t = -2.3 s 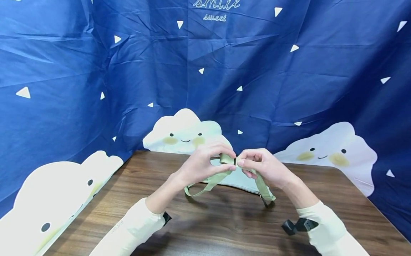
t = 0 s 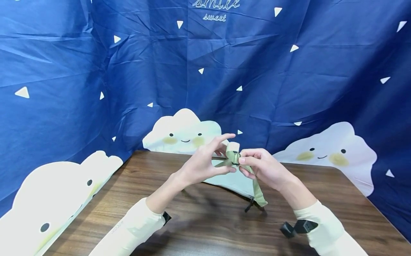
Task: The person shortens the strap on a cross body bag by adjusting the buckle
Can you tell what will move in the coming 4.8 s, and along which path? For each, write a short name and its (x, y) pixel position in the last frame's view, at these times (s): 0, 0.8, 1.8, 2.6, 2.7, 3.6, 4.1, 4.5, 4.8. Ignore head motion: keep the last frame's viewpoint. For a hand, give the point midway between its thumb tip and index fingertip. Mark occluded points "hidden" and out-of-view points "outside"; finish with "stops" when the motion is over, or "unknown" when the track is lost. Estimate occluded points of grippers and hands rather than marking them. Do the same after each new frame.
left hand: (239, 154) (231, 159) (242, 163) (238, 165) (239, 164) (235, 161) (235, 161) (235, 163) (233, 158)
right hand: (244, 165) (270, 145) (245, 166) (245, 168) (244, 167) (247, 164) (243, 164) stops

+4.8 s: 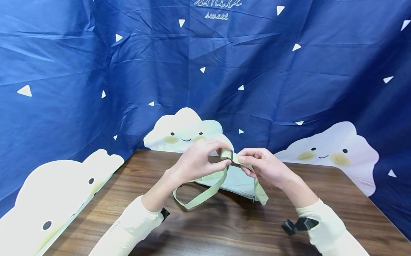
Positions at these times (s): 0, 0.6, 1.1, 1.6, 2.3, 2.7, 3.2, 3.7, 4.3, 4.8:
light green crossbody bag: (231, 182) (232, 180) (232, 181) (230, 179) (228, 180) (230, 176) (235, 175) (256, 179) (234, 170) (249, 172)
left hand: (235, 158) (236, 161) (237, 160) (235, 161) (240, 151) (232, 160) (225, 161) (224, 197) (195, 155) (214, 157)
right hand: (243, 162) (245, 163) (242, 164) (241, 164) (247, 158) (262, 147) (297, 139) (341, 125) (352, 129) (293, 144)

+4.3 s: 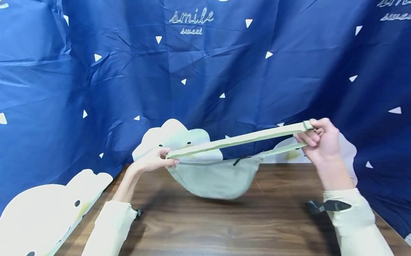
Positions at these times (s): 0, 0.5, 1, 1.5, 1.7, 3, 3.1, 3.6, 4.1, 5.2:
light green crossbody bag: (217, 176) (232, 176) (229, 189) (223, 182) (225, 184) (223, 179) (222, 177) (223, 180) (223, 181) (226, 178)
left hand: (180, 164) (199, 164) (228, 168) (221, 167) (223, 170) (221, 168) (220, 167) (222, 170) (226, 172) (216, 167)
right hand: (320, 128) (268, 146) (230, 173) (232, 172) (230, 173) (230, 169) (232, 168) (229, 171) (229, 174) (253, 147)

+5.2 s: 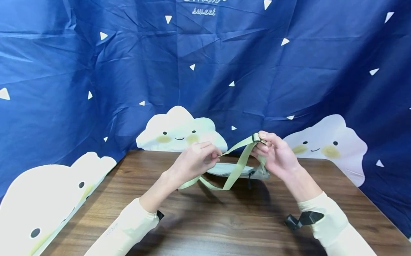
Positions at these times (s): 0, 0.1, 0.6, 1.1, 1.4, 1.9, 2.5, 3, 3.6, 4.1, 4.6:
light green crossbody bag: (234, 170) (233, 170) (228, 174) (227, 170) (228, 171) (226, 170) (226, 173) (224, 172) (225, 172) (224, 172) (222, 168)
left hand: (224, 158) (228, 158) (234, 159) (228, 160) (230, 162) (227, 159) (229, 166) (227, 162) (228, 164) (227, 165) (227, 160)
right hand: (265, 140) (261, 143) (237, 161) (239, 162) (238, 163) (236, 160) (234, 165) (235, 163) (233, 165) (233, 168) (230, 165)

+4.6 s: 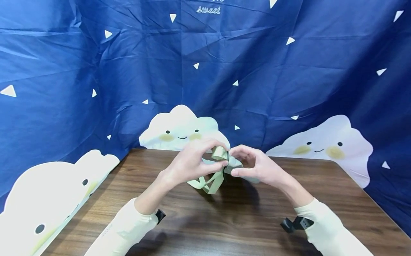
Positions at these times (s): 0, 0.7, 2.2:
light green crossbody bag: (226, 168) (228, 170) (260, 164)
left hand: (231, 159) (228, 161) (239, 136)
right hand: (234, 164) (234, 160) (251, 119)

